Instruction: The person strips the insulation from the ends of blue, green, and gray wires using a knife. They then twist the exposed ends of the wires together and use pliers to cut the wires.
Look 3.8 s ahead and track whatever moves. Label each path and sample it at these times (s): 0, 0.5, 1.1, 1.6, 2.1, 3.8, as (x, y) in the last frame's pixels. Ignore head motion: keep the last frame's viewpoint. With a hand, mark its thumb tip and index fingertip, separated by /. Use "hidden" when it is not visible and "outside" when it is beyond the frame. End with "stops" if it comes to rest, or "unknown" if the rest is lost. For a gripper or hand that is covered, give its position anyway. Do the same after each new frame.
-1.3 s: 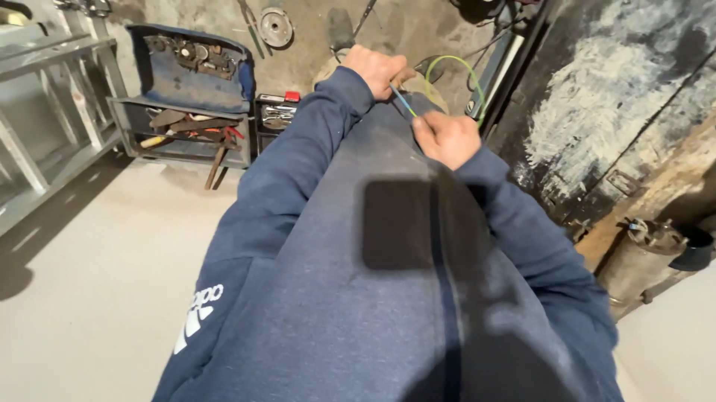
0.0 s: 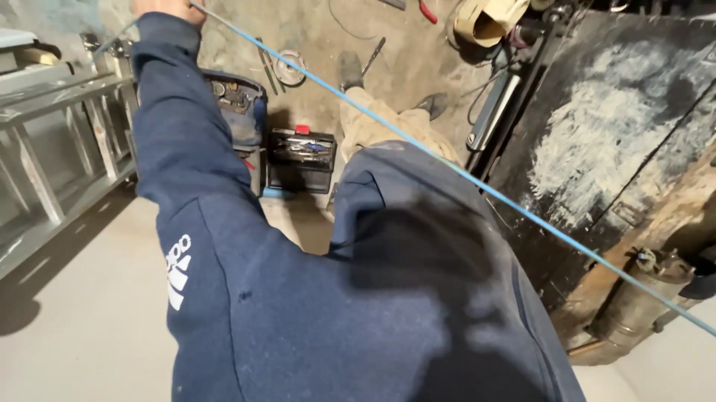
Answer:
green wire with blue-gray sheath: hidden hidden (619, 242) (592, 243) (562, 308) (519, 245)

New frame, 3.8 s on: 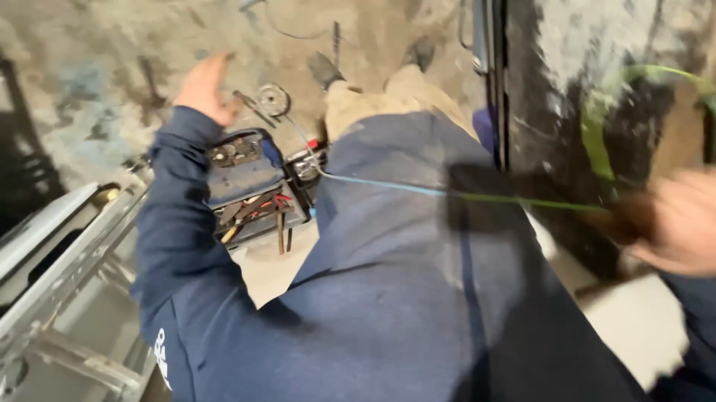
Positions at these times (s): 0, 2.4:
green wire with blue-gray sheath: (470, 197) (554, 89)
left hand: (243, 102)/(231, 61) (289, 96)/(277, 36)
right hand: (580, 225)/(589, 202) (677, 251)/(686, 244)

